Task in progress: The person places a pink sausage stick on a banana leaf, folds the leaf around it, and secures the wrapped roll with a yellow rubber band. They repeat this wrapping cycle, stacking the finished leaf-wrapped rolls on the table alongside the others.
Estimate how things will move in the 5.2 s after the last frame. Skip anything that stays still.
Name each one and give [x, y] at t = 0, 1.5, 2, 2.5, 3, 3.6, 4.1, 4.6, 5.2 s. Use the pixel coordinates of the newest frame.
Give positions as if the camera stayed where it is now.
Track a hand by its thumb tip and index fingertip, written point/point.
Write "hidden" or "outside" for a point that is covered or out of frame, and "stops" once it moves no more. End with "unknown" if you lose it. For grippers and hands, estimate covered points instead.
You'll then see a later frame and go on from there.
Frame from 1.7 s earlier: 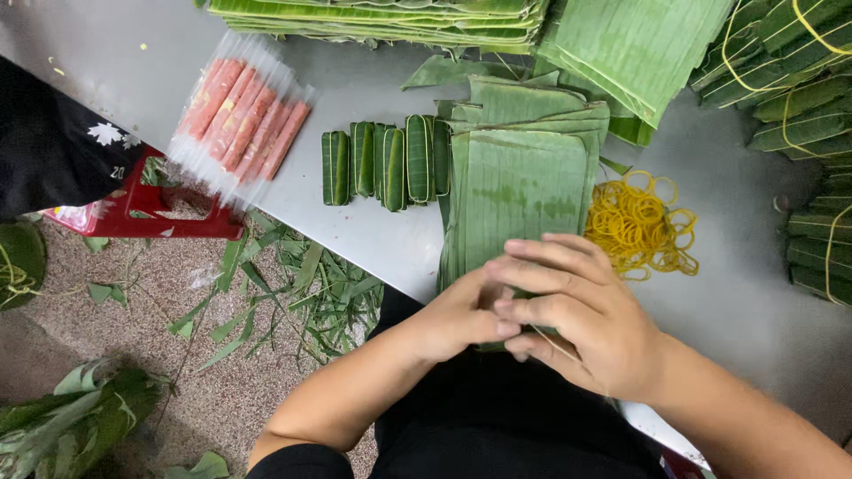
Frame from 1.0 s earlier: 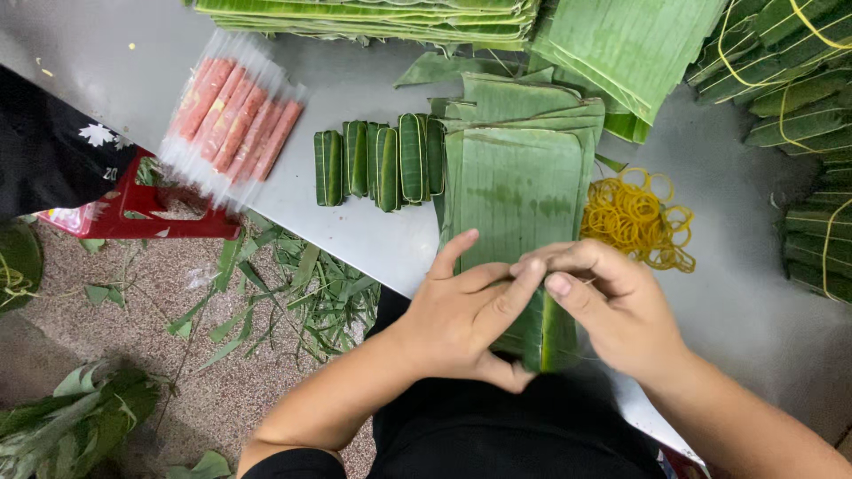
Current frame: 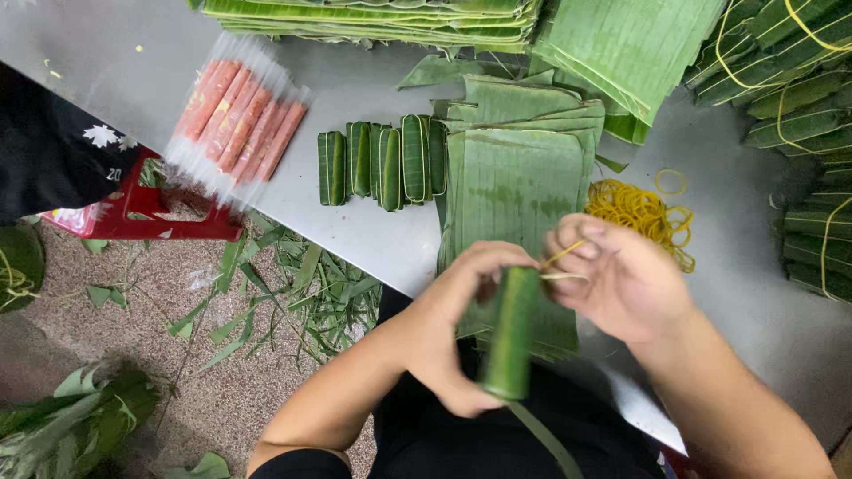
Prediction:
banana leaf roll: [513, 333] [494, 270] [475, 337] [361, 178] stops
yellow rubber band: [562, 254] [502, 273] [484, 339] hidden hidden hidden hidden hidden hidden
large light green banana leaf: hidden hidden hidden hidden [324, 48] [475, 94] [526, 114] [495, 166] [327, 143]
left hand: [501, 403]/[514, 258] [536, 311]/[477, 215] [470, 391]/[502, 277] [386, 226]/[359, 157] [362, 199]/[342, 153] [340, 208]/[378, 198] [371, 231]/[456, 238] [388, 241]/[403, 205] [316, 172]/[328, 165]
right hand: [569, 258]/[542, 268] [523, 321]/[506, 270] [527, 285]/[516, 308] unknown

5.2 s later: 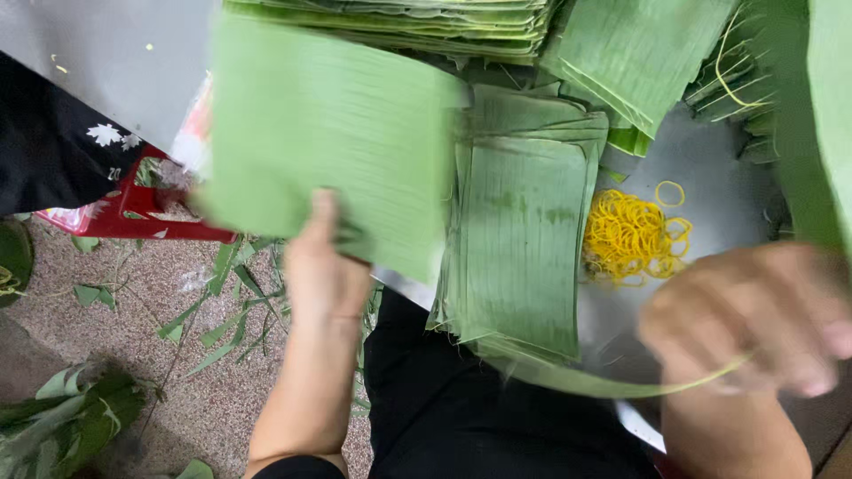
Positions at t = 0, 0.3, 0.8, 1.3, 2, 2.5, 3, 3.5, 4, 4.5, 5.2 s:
large light green banana leaf: [333, 146] [469, 193] [500, 213] [691, 146] [494, 220] [510, 214] [480, 172] [432, 217] [180, 239] [494, 295] [493, 357]
left hand: [318, 175]/[330, 169] [452, 257]/[463, 210] [420, 251]/[444, 207] [350, 173]/[384, 152] [454, 211]/[475, 188] [415, 194]/[477, 169] [412, 195]/[525, 186] [364, 171]/[388, 134] [90, 234]/[43, 184] [473, 280]/[494, 266] [492, 353]/[474, 345]
right hand: outside [489, 306]/[483, 331] [601, 219]/[580, 214] [723, 216]/[710, 184] [541, 227]/[533, 216] [584, 242]/[574, 272] [521, 177]/[491, 199] [542, 280]/[520, 278] [383, 401]/[368, 356] [510, 266]/[501, 225] [494, 330]/[503, 312]

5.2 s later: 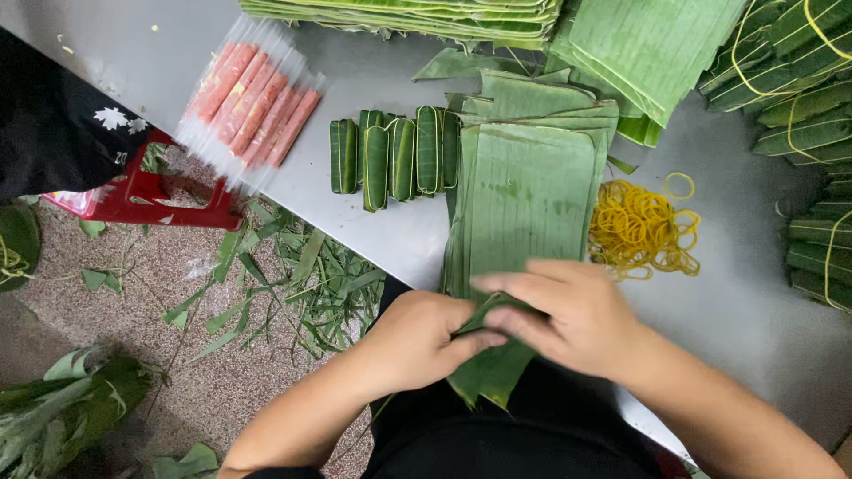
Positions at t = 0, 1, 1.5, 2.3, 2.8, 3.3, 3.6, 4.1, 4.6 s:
large light green banana leaf: [495, 349] [532, 227] [531, 229] [521, 238] [522, 242] [525, 224] [522, 230] [507, 264] [517, 252]
pink sausage stick in plastic: [293, 128] [293, 128] [293, 128] [482, 255] [520, 260] hidden hidden hidden hidden
left hand: [494, 345]/[476, 337] [418, 363]/[415, 339] [282, 217]/[270, 216] [467, 263]/[483, 242] [497, 271]/[485, 264] [510, 264]/[512, 238] [507, 263]/[502, 238] [507, 338]/[516, 313] [514, 253]/[517, 217]
right hand: [496, 322]/[506, 304] [532, 288]/[502, 258] [529, 289]/[499, 259] [541, 286]/[533, 286] [538, 281]/[548, 269] [541, 270]/[538, 245] [535, 268]/[532, 245] [533, 295]/[524, 267] [531, 292]/[533, 260]

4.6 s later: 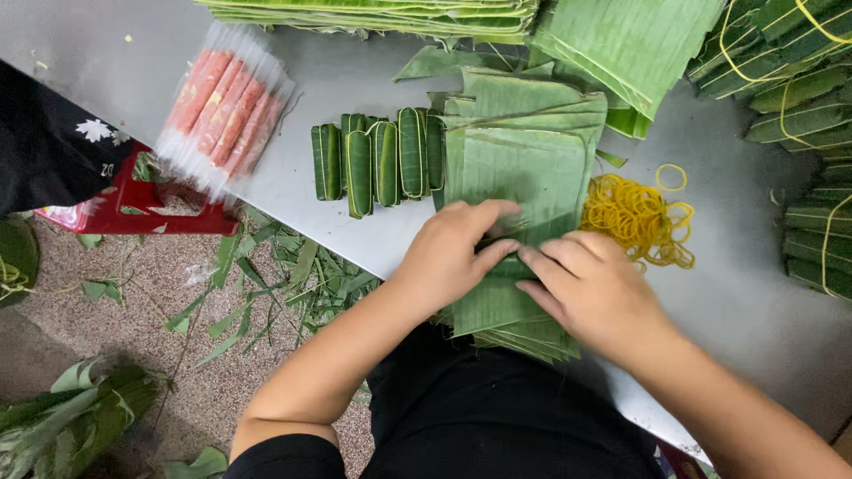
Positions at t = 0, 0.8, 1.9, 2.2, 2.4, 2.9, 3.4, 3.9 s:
dark green banana leaf wrapper: [514, 233] [520, 210] [509, 263] [503, 257] [519, 263] [514, 274] [512, 321] [538, 304]
left hand: [510, 247]/[511, 211] [504, 243]/[503, 220] [514, 280]/[525, 232] [509, 271]/[505, 223] [519, 291]/[516, 210] [512, 316]/[516, 232] [500, 311]/[551, 303] [513, 331]/[545, 261]
right hand: [528, 286]/[529, 254] [522, 240]/[526, 208] [535, 249]/[524, 197] [512, 311]/[511, 258] [520, 317]/[529, 239] [518, 329]/[513, 259] [507, 326]/[507, 297] [562, 275]/[549, 255]

